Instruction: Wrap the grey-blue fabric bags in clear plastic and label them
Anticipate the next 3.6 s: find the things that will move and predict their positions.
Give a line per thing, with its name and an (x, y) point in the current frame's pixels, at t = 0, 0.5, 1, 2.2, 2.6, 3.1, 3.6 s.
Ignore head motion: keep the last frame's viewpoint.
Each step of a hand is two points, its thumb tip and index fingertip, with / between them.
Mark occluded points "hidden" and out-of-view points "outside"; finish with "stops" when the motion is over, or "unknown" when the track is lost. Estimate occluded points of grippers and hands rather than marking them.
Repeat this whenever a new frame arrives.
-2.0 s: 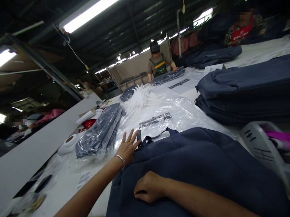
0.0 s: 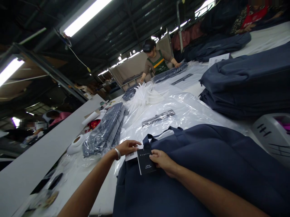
grey-blue fabric bag: (199, 169) (199, 169) (199, 169) (194, 176) (185, 181) (178, 182) (176, 183)
black hang tag: (146, 162) (147, 152) (145, 167) hidden (148, 174) stops
left hand: (140, 150)/(141, 145) (142, 157)/(149, 157) (142, 156)/(146, 157) (159, 177)/(164, 166) (164, 188)/(171, 179) (180, 201)/(175, 180) (177, 197)/(174, 180)
right hand: (148, 155)/(148, 156) (150, 153)/(150, 154) (147, 160)/(151, 162) (155, 173)/(150, 169) (185, 197)/(172, 189) outside outside/(198, 204)

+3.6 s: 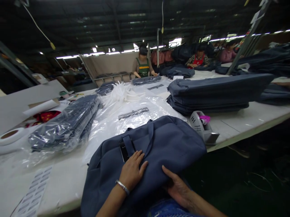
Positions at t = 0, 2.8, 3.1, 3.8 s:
grey-blue fabric bag: (145, 160) (143, 158) (143, 153) (155, 147)
left hand: (146, 162)/(145, 153) (142, 182)/(145, 170) (123, 156)/(128, 153) (135, 124)/(133, 126)
right hand: (164, 167)/(159, 164) (137, 134)/(134, 132) (134, 162)/(134, 157) (133, 165)/(132, 163)

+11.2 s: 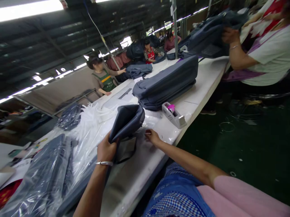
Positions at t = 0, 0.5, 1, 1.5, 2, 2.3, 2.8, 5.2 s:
grey-blue fabric bag: (113, 148) (109, 145) (102, 146) (100, 146) (107, 161) (110, 162) (112, 164) hidden
clear plastic bag: (106, 163) (103, 164) (100, 165) (101, 162) (106, 162) (109, 163) (115, 166) (116, 155)
left hand: (117, 138)/(114, 131) (112, 137)/(109, 131) (101, 137)/(99, 133) (102, 135)/(98, 130) (123, 158)/(120, 141) (129, 164)/(126, 145) (136, 158)/(131, 144) unknown

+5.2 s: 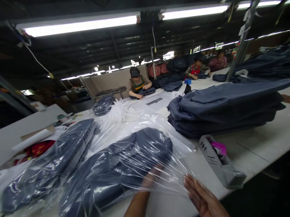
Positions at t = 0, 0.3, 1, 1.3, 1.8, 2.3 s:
clear plastic bag: (129, 175) (132, 177) (129, 177) (128, 181) (129, 185) (132, 200)
right hand: (194, 180)/(189, 175) (200, 182)/(198, 172) unknown

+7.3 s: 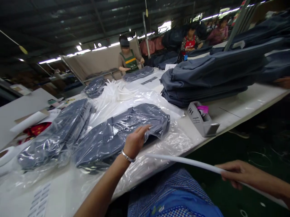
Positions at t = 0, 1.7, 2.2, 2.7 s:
left hand: (145, 133)/(150, 127) (122, 152)/(126, 145) (126, 162)/(132, 148) (105, 180)/(111, 167)

